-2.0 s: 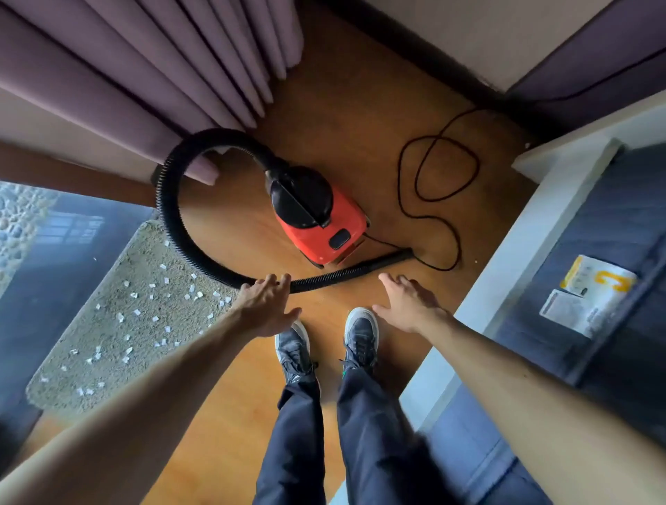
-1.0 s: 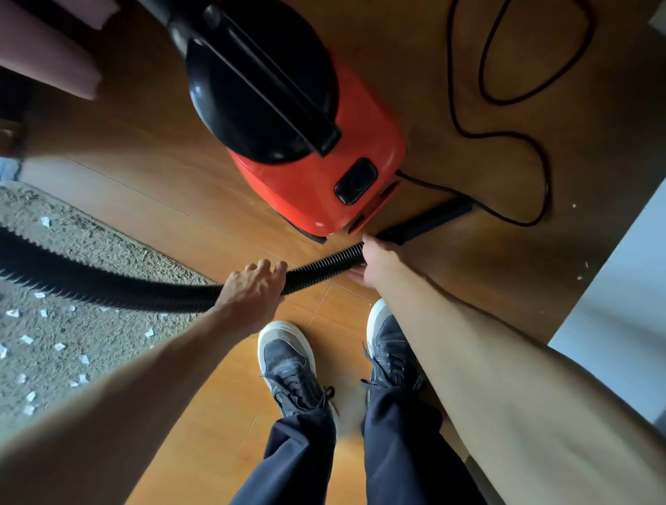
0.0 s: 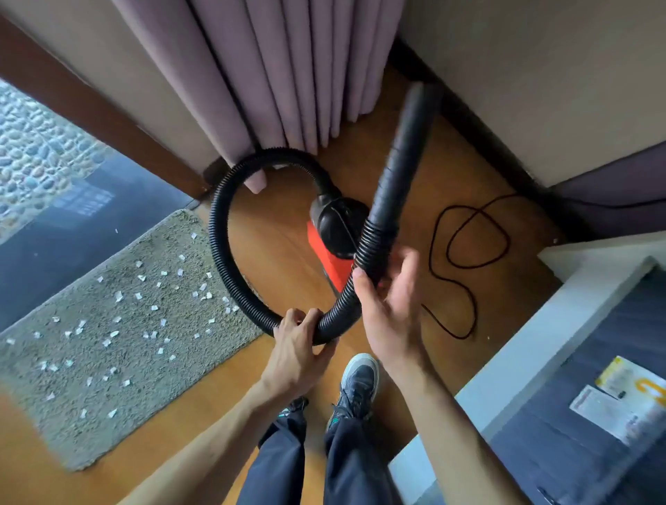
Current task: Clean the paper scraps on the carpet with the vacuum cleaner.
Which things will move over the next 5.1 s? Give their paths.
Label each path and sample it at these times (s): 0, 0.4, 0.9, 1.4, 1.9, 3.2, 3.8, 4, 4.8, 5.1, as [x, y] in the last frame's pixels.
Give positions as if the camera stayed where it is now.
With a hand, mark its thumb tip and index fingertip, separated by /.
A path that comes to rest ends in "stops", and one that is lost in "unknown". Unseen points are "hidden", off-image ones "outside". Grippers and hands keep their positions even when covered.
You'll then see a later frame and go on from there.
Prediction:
black vacuum hose with nozzle: [349, 305] [220, 283] [174, 338] [160, 345] [160, 345] [228, 317] [222, 324] [223, 327] [222, 360] [223, 363]
red and black vacuum cleaner body: [339, 237] [343, 236] [333, 250] stops
left hand: [335, 338]/[325, 334] [289, 349]/[280, 337] [221, 376]/[185, 344] [172, 370]/[132, 331] [170, 357]/[149, 326] [250, 329]/[232, 304] [249, 338]/[230, 312] [242, 342]/[223, 314] [233, 369]/[213, 346] [232, 370]/[213, 349]
right hand: [355, 270]/[377, 247] [185, 286]/[160, 221] [135, 329]/[126, 296] [144, 319]/[137, 298] [151, 326]/[148, 311] [337, 273]/[373, 277] [295, 303]/[302, 301] [215, 304]/[211, 285] [211, 350]/[216, 330] [213, 353]/[217, 333]

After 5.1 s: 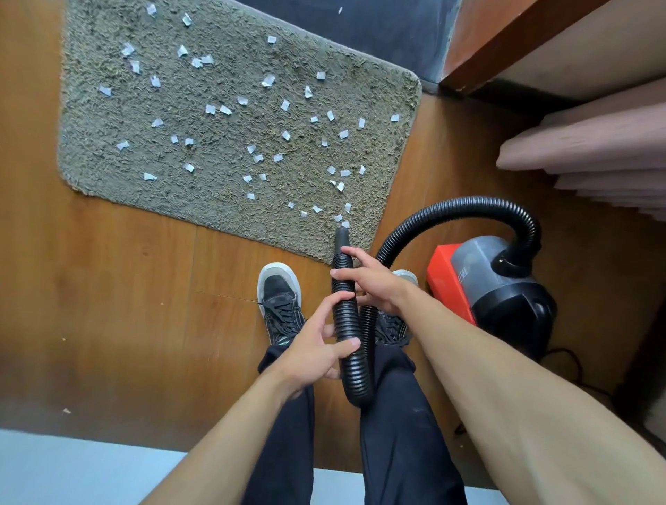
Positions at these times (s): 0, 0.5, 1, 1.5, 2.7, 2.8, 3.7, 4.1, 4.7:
black vacuum hose with nozzle: [347, 312] [350, 308] [347, 315] [331, 308] [299, 293] [299, 293] [331, 294] [327, 283] [315, 272]
left hand: [360, 340]/[358, 295] [363, 336]/[363, 290] [358, 344]/[360, 296] [340, 337]/[343, 290] [312, 316]/[303, 272] [311, 315]/[303, 271] [339, 317]/[344, 272] [335, 305]/[339, 261] [323, 292]/[327, 249]
right hand: [330, 275]/[337, 249] [335, 271]/[342, 246] [333, 276]/[340, 249] [319, 269]/[329, 242] [276, 260]/[281, 229] [276, 258]/[282, 229] [320, 251]/[333, 227] [319, 239]/[328, 214] [308, 227]/[317, 203]

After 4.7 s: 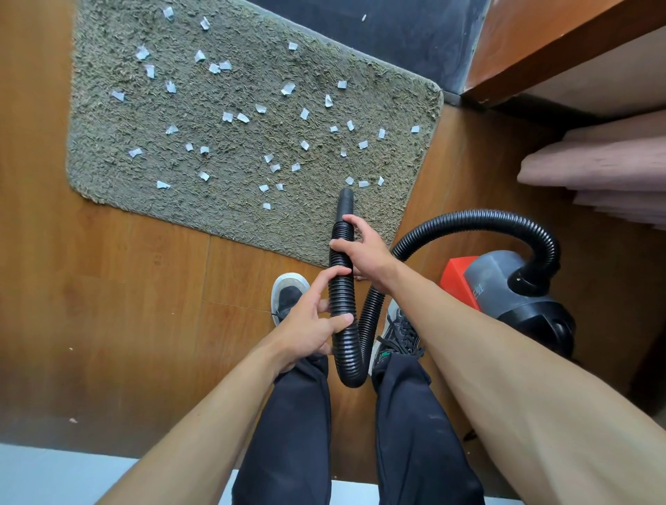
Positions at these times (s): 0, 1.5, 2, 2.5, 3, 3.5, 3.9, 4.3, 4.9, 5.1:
black vacuum hose with nozzle: [341, 292] [351, 264] [357, 244] [362, 229] [385, 217] [394, 214] [336, 217] [313, 211] [312, 212] [306, 211]
left hand: [353, 314]/[357, 271] [357, 281]/[371, 237] [367, 258]/[378, 213] [372, 239]/[386, 197] [393, 226]/[415, 185] [402, 227]/[429, 184] [340, 230]/[358, 185] [314, 224]/[326, 176] [315, 226]/[321, 175] [309, 226]/[313, 176]
right hand: [332, 244]/[340, 218] [354, 214]/[367, 194] [351, 192]/[359, 167] [363, 177]/[370, 155] [390, 167]/[401, 145] [400, 169]/[410, 149] [341, 166]/[354, 148] [316, 163]/[329, 144] [309, 164]/[322, 143] [300, 163]/[312, 140]

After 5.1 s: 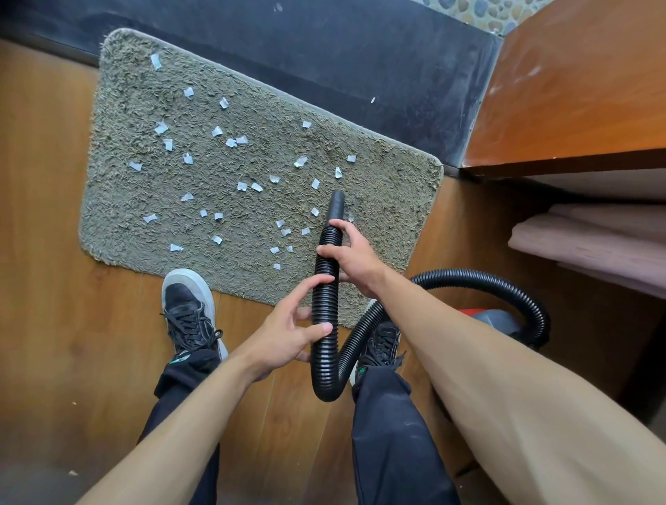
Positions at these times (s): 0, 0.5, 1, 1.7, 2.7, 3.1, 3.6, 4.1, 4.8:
black vacuum hose with nozzle: [326, 302] [329, 274] [335, 289] [323, 317] [284, 294] [281, 287] [272, 263] [275, 243] [287, 327]
left hand: [332, 325]/[336, 279] [336, 294]/[340, 249] [340, 309]/[350, 263] [325, 343]/[332, 296] [284, 316]/[289, 268] [282, 309]/[285, 261] [272, 283]/[275, 237] [274, 263]/[279, 217] [285, 352]/[295, 307]
right hand: [319, 251]/[327, 224] [323, 223]/[331, 196] [336, 237]/[347, 212] [321, 266]/[331, 242] [280, 241]/[292, 213] [277, 234]/[288, 206] [267, 211]/[277, 182] [272, 190]/[282, 162] [290, 275]/[303, 250]

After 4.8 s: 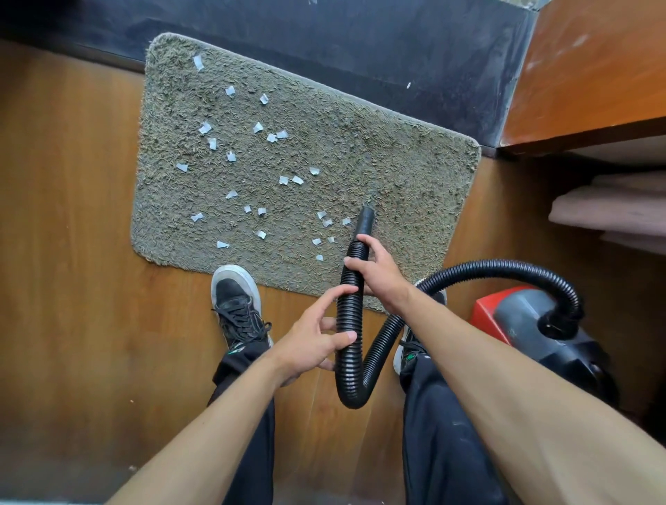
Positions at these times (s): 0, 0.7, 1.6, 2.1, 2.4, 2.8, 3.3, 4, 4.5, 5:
black vacuum hose with nozzle: [350, 311] [313, 327] [319, 342] [306, 345] [301, 346] [310, 357] [296, 348] [305, 310] [297, 286] [287, 295]
left hand: [356, 333]/[361, 289] [318, 351]/[321, 304] [322, 365]/[329, 317] [309, 370]/[314, 322] [305, 372]/[308, 325] [314, 382]/[318, 334] [299, 374]/[303, 326] [310, 329]/[314, 284] [301, 304]/[305, 259] [291, 315]/[292, 269]
right hand: [346, 261]/[354, 237] [306, 276]/[315, 249] [314, 288]/[323, 264] [302, 293]/[310, 269] [292, 294]/[300, 268] [305, 304]/[313, 281] [290, 295]/[299, 270] [302, 254]/[309, 226] [293, 232]/[301, 205] [281, 242]/[288, 214]

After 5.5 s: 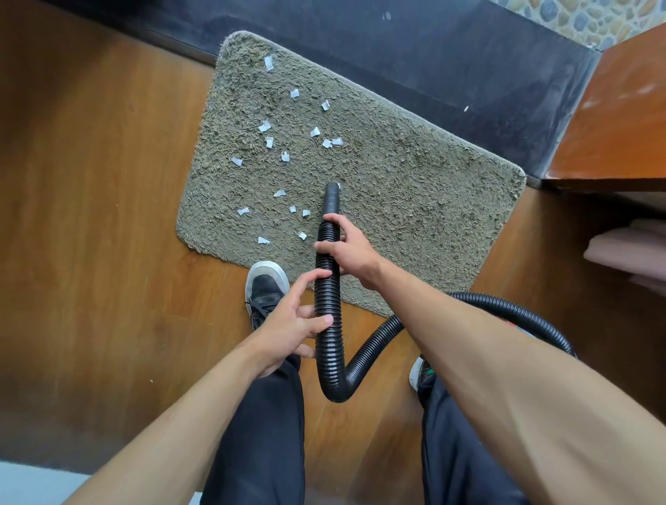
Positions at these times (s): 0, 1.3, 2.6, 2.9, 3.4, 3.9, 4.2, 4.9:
black vacuum hose with nozzle: [328, 298] [327, 258] [311, 223] [301, 215] [274, 201] [262, 183] [265, 190] [279, 213]
left hand: [333, 319]/[335, 274] [333, 282]/[334, 233] [312, 245]/[313, 198] [301, 237]/[300, 190] [277, 223]/[268, 178] [267, 204]/[252, 160] [268, 209]/[256, 167] [282, 231]/[273, 189]
right hand: [318, 247]/[321, 218] [319, 206]/[325, 178] [307, 169]/[312, 139] [293, 161]/[298, 130] [264, 148]/[267, 116] [248, 132]/[250, 99] [252, 138]/[257, 106] [274, 164]/[278, 133]

